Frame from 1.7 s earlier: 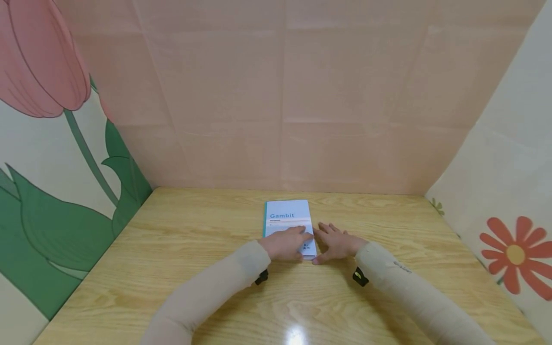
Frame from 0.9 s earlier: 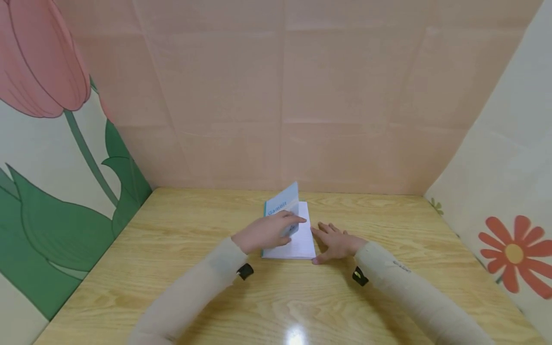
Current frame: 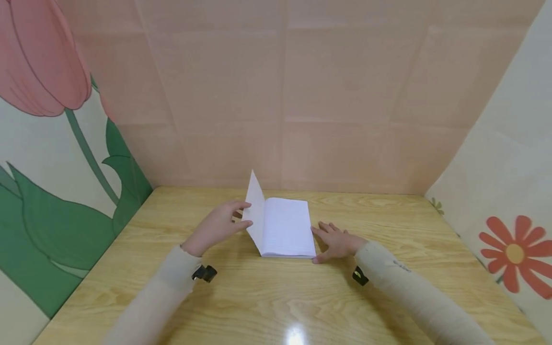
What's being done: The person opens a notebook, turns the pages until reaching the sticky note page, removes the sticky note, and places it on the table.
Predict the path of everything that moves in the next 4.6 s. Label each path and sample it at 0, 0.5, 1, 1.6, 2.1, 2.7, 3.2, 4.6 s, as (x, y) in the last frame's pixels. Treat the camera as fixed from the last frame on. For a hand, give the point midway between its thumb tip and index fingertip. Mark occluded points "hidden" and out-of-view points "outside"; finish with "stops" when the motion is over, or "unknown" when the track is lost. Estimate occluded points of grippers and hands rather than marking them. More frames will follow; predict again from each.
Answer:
light blue notebook: (280, 228) (271, 226) (266, 226) stops
left hand: (262, 214) (237, 222) (229, 234) (226, 241) (225, 245) (224, 241) (237, 214) (303, 249)

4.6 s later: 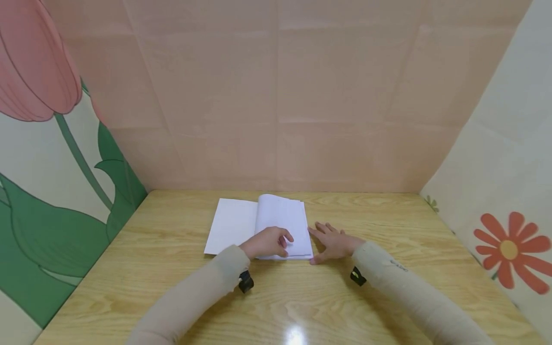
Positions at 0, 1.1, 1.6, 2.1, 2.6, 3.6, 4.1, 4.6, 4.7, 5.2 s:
left hand: (300, 250) (298, 245) (298, 248) (295, 247) (289, 236) (248, 226) (232, 243) (225, 255) stops

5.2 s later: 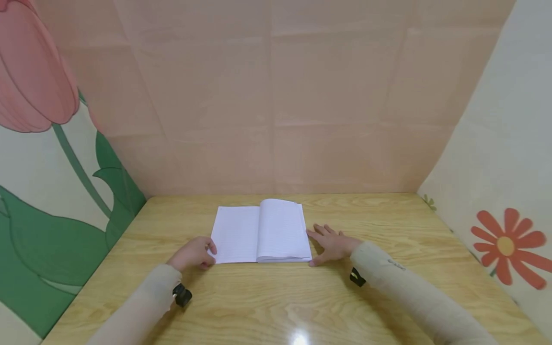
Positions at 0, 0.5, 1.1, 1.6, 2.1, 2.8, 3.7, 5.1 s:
left hand: (223, 261) (224, 260) (224, 258) (223, 251) (255, 214) (302, 250) (303, 256) (299, 242)

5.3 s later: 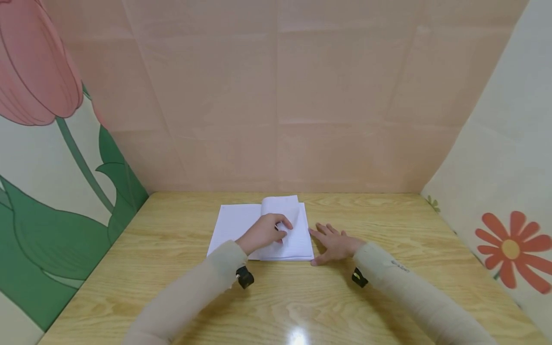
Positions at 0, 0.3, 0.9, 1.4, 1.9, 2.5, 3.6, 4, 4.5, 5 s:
left hand: (298, 233) (289, 224) (259, 222) (237, 233) (229, 244) (228, 250) (228, 253) (227, 251) (264, 228) (302, 249)

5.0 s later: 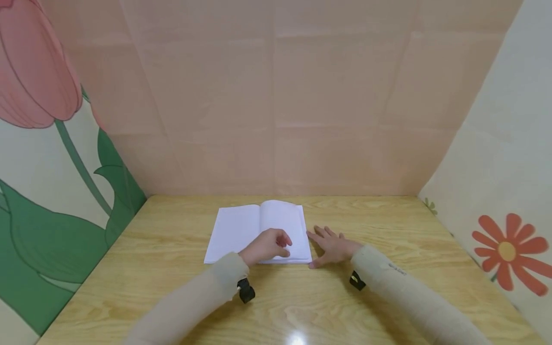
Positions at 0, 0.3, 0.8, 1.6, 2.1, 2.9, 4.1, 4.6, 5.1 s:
left hand: (300, 251) (300, 256) (300, 252) (300, 246) (297, 241) (265, 224) (227, 250) (227, 254) (225, 256)

